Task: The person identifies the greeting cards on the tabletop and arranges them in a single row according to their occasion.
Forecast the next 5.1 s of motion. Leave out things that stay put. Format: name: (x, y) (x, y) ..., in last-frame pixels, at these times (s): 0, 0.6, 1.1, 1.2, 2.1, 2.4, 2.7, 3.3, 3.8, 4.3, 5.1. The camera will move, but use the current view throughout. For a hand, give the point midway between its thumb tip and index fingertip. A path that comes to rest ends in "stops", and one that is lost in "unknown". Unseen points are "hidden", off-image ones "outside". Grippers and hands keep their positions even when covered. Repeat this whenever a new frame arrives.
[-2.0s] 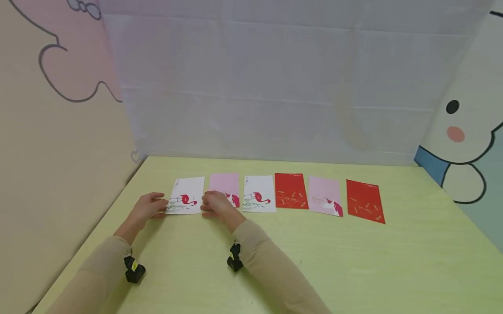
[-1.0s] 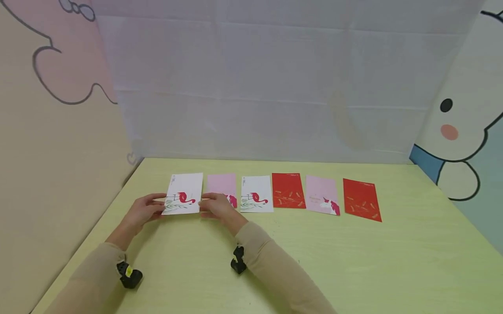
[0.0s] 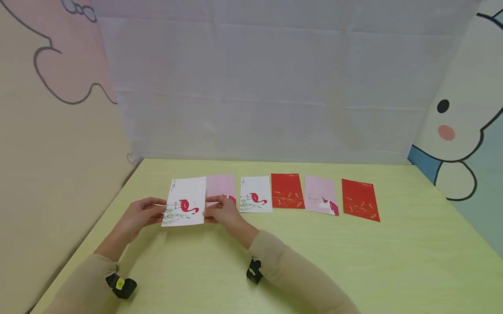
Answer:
white flamingo greeting card: (186, 201) (176, 216) (164, 228) (163, 231) (155, 242) (155, 242) (156, 242) (157, 242) (156, 238) stops
left hand: (165, 206) (155, 219) (144, 231) (143, 233) (136, 244) (136, 245) (136, 244) (136, 242) (144, 218) (167, 212) (197, 212)
right hand: (202, 206) (193, 220) (183, 233) (181, 235) (172, 247) (171, 249) (169, 248) (170, 246) (183, 223) (206, 209) (224, 204)

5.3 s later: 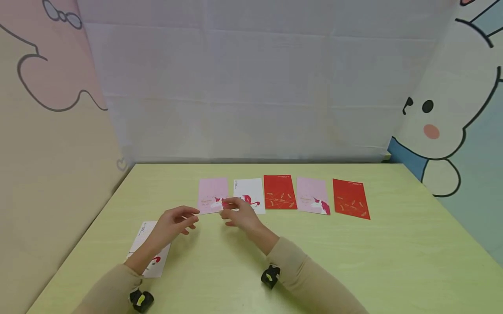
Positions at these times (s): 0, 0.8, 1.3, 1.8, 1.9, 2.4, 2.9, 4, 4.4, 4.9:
left hand: (197, 216) (216, 208) (223, 205) (229, 197) (230, 195) (233, 189) (237, 187) (235, 185) stops
right hand: (221, 207) (238, 198) (250, 193) (262, 188) stops

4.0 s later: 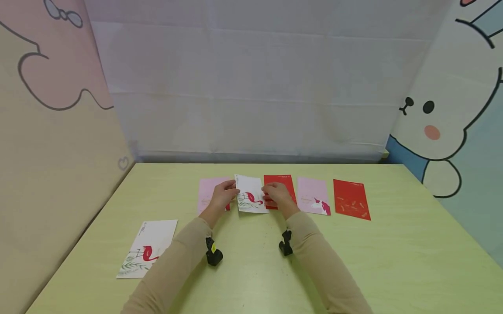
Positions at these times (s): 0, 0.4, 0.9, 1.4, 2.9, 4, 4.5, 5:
white flamingo greeting card: (251, 194) (251, 193) (248, 192) (248, 192) (237, 201) (225, 214) (217, 222) (208, 229)
left hand: (236, 186) (236, 187) (233, 186) (232, 185) (220, 194) (207, 205) (198, 212) (190, 219)
right hand: (262, 188) (262, 187) (261, 187) (262, 186) (254, 193) (243, 203) (236, 209) (227, 215)

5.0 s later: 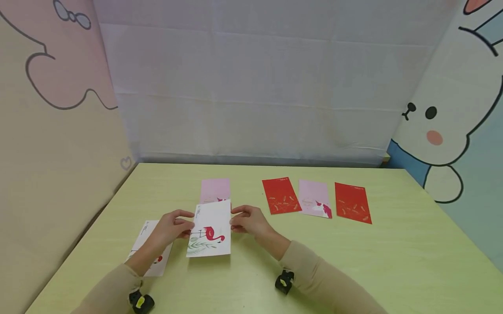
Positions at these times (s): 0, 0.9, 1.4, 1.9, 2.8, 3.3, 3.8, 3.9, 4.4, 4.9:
white flamingo greeting card: (211, 229) (195, 237) (194, 245) stops
left hand: (193, 219) (179, 227) (177, 235) (176, 234) (175, 234) (173, 234) (172, 231) (173, 231) (177, 228) (200, 215)
right hand: (229, 215) (214, 223) (213, 230) (211, 232) (210, 234) (209, 235) (208, 234) (208, 234) (212, 226) (243, 201)

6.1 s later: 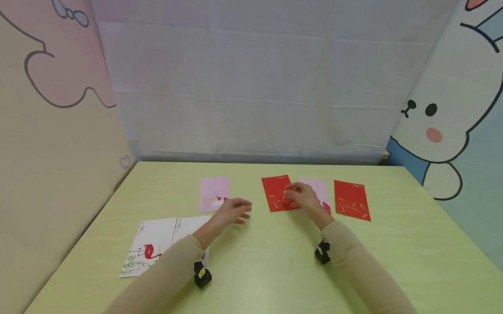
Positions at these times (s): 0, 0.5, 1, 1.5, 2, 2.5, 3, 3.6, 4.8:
red greeting card with gold pattern: (279, 193) (279, 193) (279, 193) (281, 193) (280, 194) (280, 194) (280, 194) (278, 194) (271, 199)
left hand: (250, 206) (261, 202) (265, 196) (268, 193) (266, 193) (268, 194) (267, 195) (264, 194) (255, 199)
right hand: (285, 190) (295, 188) (297, 188) (297, 189) (297, 190) (296, 191) (295, 191) (292, 193) (286, 199)

